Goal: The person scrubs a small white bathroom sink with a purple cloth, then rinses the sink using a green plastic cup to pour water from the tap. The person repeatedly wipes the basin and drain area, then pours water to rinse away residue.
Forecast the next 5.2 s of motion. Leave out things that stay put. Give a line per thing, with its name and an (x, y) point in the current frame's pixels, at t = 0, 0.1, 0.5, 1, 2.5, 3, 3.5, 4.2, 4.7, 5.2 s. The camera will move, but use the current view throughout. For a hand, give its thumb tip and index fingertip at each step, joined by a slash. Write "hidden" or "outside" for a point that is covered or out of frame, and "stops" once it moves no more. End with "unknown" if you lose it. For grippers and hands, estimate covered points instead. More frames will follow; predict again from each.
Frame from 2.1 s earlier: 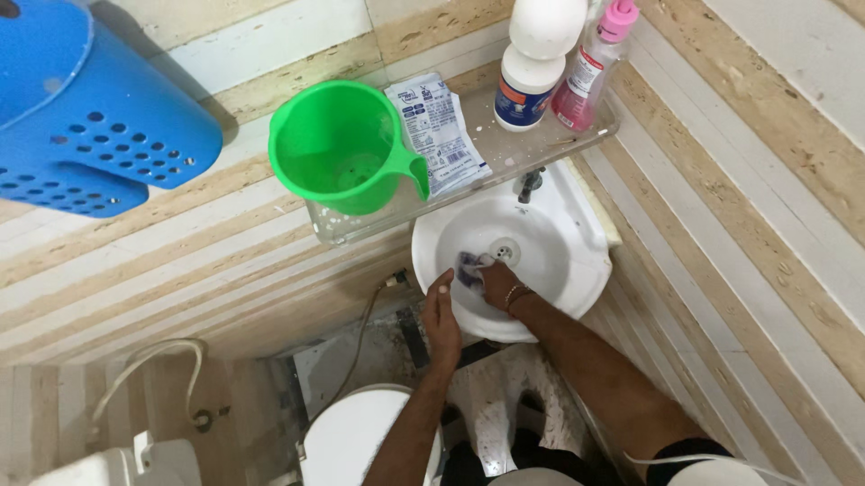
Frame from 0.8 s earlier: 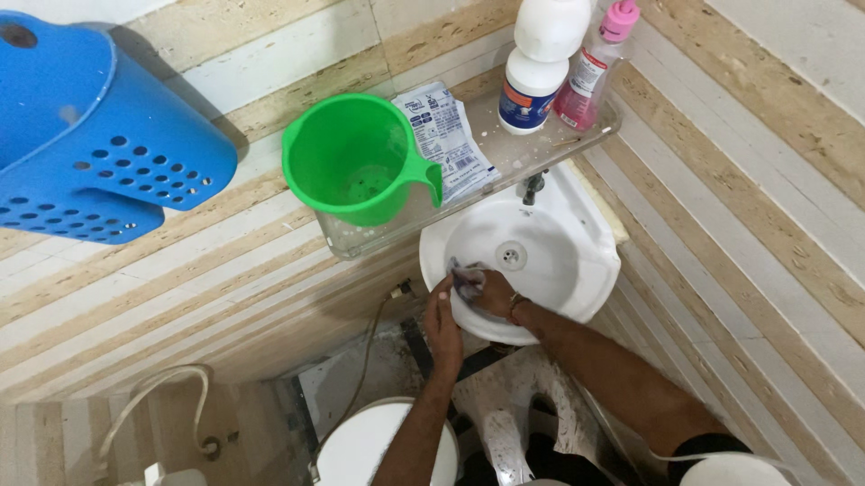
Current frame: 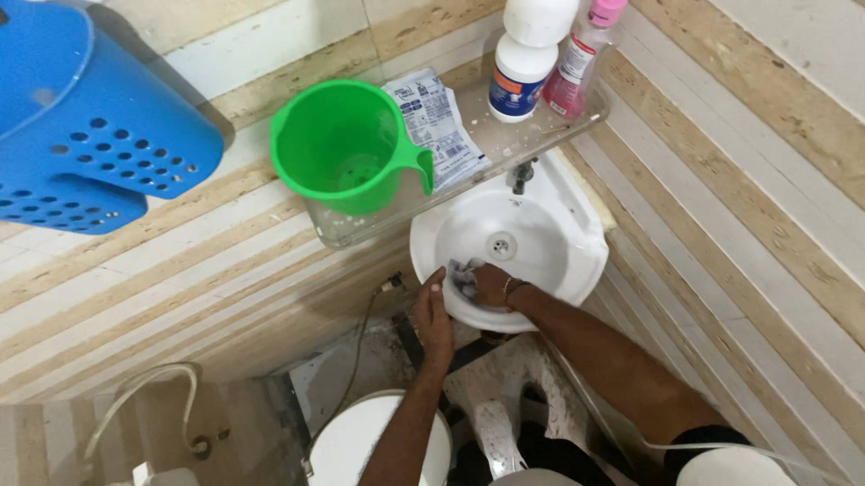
purple cloth: (464, 278) (470, 285) (509, 290) (536, 252) (498, 300) (501, 304) (503, 296) (514, 281) (540, 278) (554, 279)
left hand: (434, 286)/(442, 271) (434, 287)/(442, 271) (447, 288)/(454, 272) (450, 285)/(456, 271) (448, 297)/(455, 280) (457, 302)/(464, 285) (458, 306)/(465, 288) (464, 311)/(472, 294) stops
right hand: (466, 294)/(454, 277) (478, 302)/(476, 286) (527, 304)/(532, 305) (526, 269)/(530, 249) (515, 305)/(512, 295) (519, 309)/(505, 305) (521, 298)/(505, 290) (521, 283)/(514, 257) (555, 284)/(545, 248) (572, 293)/(535, 284)

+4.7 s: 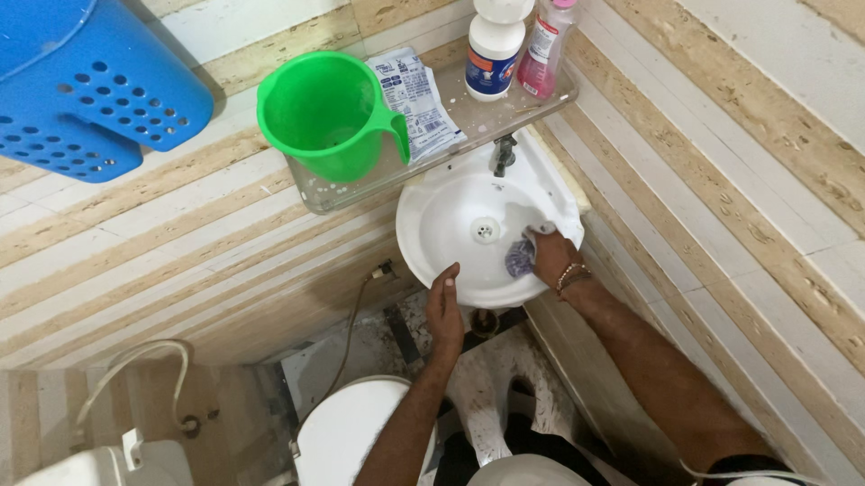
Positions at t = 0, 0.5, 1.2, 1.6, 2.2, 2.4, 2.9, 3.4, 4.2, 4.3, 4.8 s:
purple cloth: (522, 257) (535, 258) (511, 281) (498, 285) (478, 289) (465, 285) (459, 281) (441, 268) (432, 254) (437, 256) (430, 255)
left hand: (448, 281)/(456, 267) (446, 283)/(455, 269) (440, 283)/(447, 269) (442, 282)/(449, 268) (427, 285)/(434, 270) (417, 285)/(424, 271) (413, 287)/(420, 272) (406, 278)/(414, 264) (395, 278)/(401, 263) stops
right hand: (535, 262)/(526, 228) (551, 270)/(517, 262) (499, 291)/(494, 281) (486, 303)/(489, 281) (471, 299)/(469, 275) (468, 295)/(463, 276) (456, 290)/(453, 265) (436, 281)/(441, 253) (429, 272)/(431, 249) (431, 275)/(432, 251) (434, 276)/(435, 255)

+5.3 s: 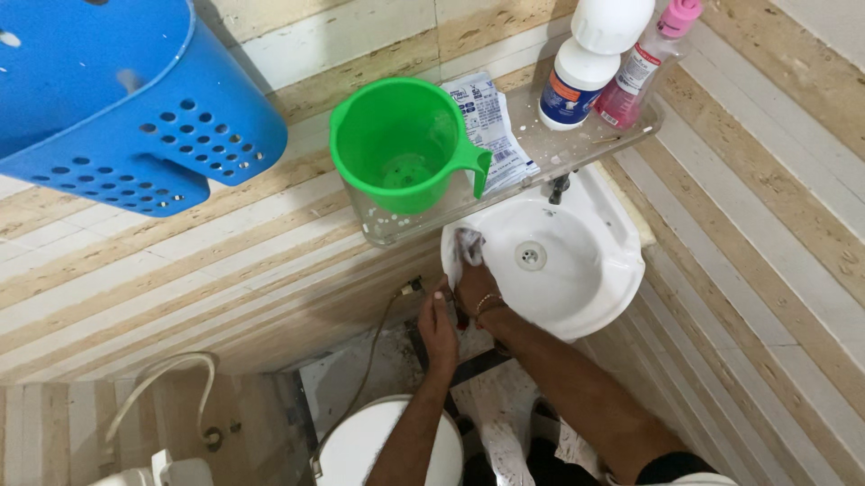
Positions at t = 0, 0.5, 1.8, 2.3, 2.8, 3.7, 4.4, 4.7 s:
purple cloth: (468, 247) (471, 244) (463, 242) (476, 290) (511, 299) (500, 295) (555, 291) (530, 298)
left hand: (437, 294)/(444, 279) (430, 292)/(437, 278) (434, 289)/(442, 275) (441, 298)/(448, 281) (451, 302)/(459, 285) (458, 308)/(465, 292) (471, 302)/(476, 285) (470, 302)/(476, 286)
right hand: (458, 274)/(460, 256) (463, 277)/(462, 261) (464, 269)/(451, 260) (489, 301)/(472, 296) (503, 307)/(496, 297) (495, 315)/(483, 299) (527, 309)/(536, 309) (518, 319)/(520, 317)

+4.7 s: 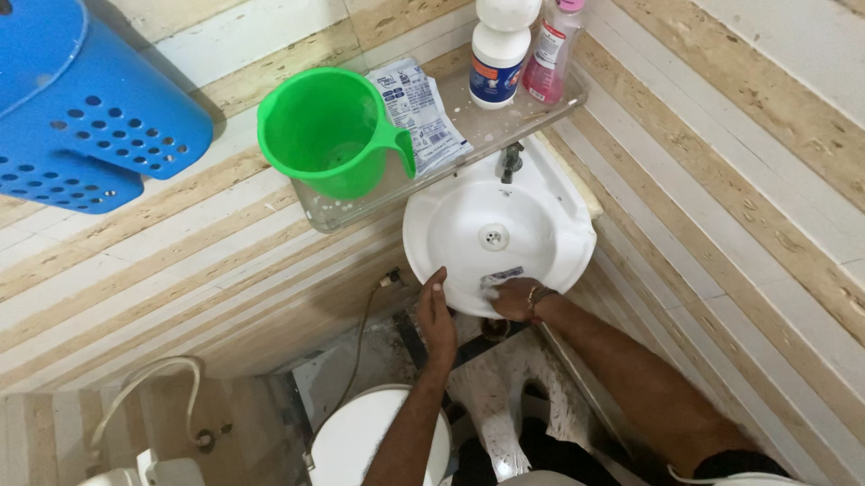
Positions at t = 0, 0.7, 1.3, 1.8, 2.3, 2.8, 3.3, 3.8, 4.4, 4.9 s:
purple cloth: (500, 279) (479, 259) (509, 274) (515, 270) (529, 251) (531, 248) (521, 271) (525, 271) (531, 272) (556, 253)
left hand: (436, 285)/(442, 270) (425, 284)/(432, 270) (433, 281)/(439, 267) (436, 282)/(441, 268) (446, 279)/(452, 265) (454, 278)/(458, 263) (454, 280)/(459, 264) (445, 277)/(451, 263) (453, 280)/(461, 265) (466, 283)/(473, 268)
right hand: (489, 300)/(494, 299) (478, 264)/(475, 256) (488, 298)/(489, 279) (508, 300)/(515, 301) (509, 282)/(524, 291) (509, 281)/(519, 257) (495, 293)/(524, 310) (498, 292)/(507, 298) (507, 294)/(522, 301) (542, 284)/(544, 262)

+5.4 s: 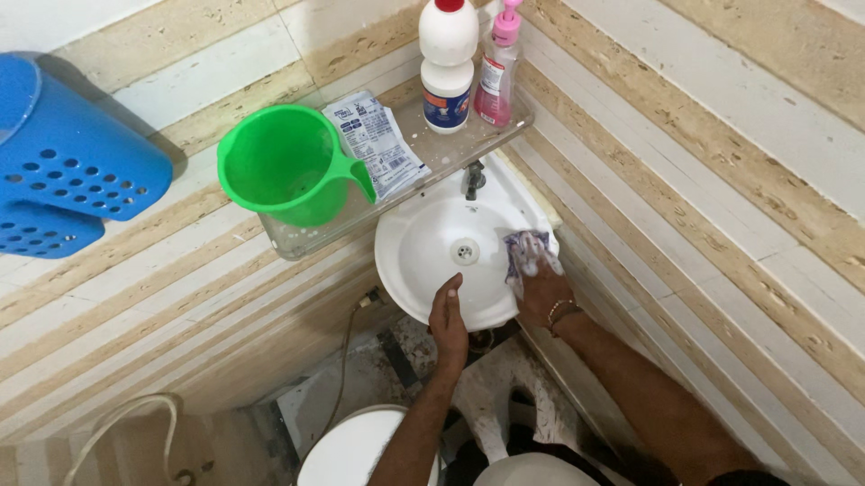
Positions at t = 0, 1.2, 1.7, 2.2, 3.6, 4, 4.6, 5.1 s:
purple cloth: (527, 251) (492, 202) (500, 212) (518, 233) (461, 288) (458, 284) (475, 275) (479, 260)
left hand: (451, 292)/(458, 277) (443, 277)/(451, 264) (441, 278)/(447, 265) (443, 282)/(450, 270) (428, 286)/(434, 273) (429, 286)/(435, 273) (424, 291)/(431, 277) (425, 293)/(432, 278)
right hand: (509, 281)/(516, 245) (498, 223)/(486, 197) (501, 233)/(498, 212) (517, 259)/(517, 253) (470, 300)/(459, 293) (491, 302)/(485, 296) (479, 273)/(470, 262) (479, 271)/(479, 244)

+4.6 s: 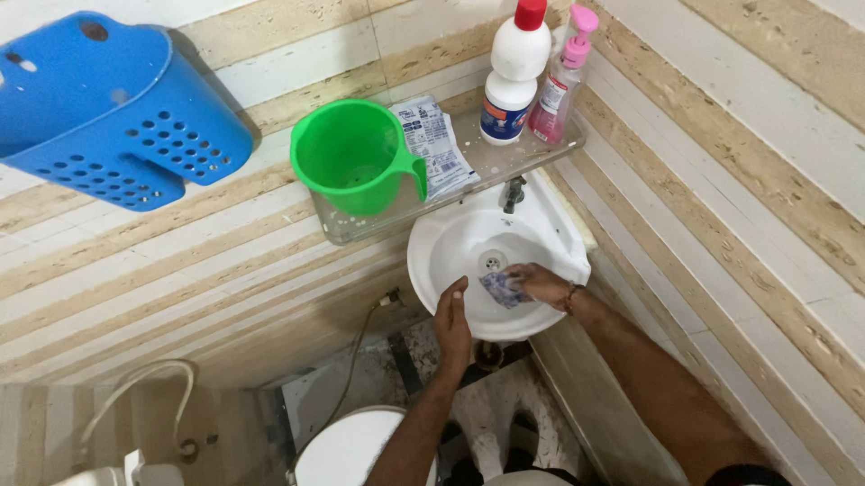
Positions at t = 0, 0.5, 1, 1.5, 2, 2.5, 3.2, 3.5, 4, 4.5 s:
purple cloth: (504, 286) (512, 271) (507, 245) (478, 191) (466, 182) (466, 183) hidden hidden hidden (471, 182)
green plastic cup: (350, 155) (350, 155) (350, 155) (350, 155) (350, 155) (350, 155) (350, 155) (363, 159) (449, 203) (496, 260)
left hand: (456, 295)/(463, 282) (458, 297)/(466, 283) (455, 284)/(463, 268) (443, 266)/(452, 242) (433, 246)/(437, 218) (428, 247)/(432, 220) (408, 259)/(411, 229) (398, 264)/(397, 233) (411, 291)/(399, 249) (460, 293)/(456, 270)
right hand: (509, 285)/(501, 274) (511, 283)/(514, 256) (520, 255)/(512, 226) (469, 189)/(476, 168) (452, 182)/(453, 152) (454, 180)/(457, 169) (407, 193)/(416, 160) (435, 178)/(446, 151) (524, 227)/(529, 200) (544, 278)/(550, 259)

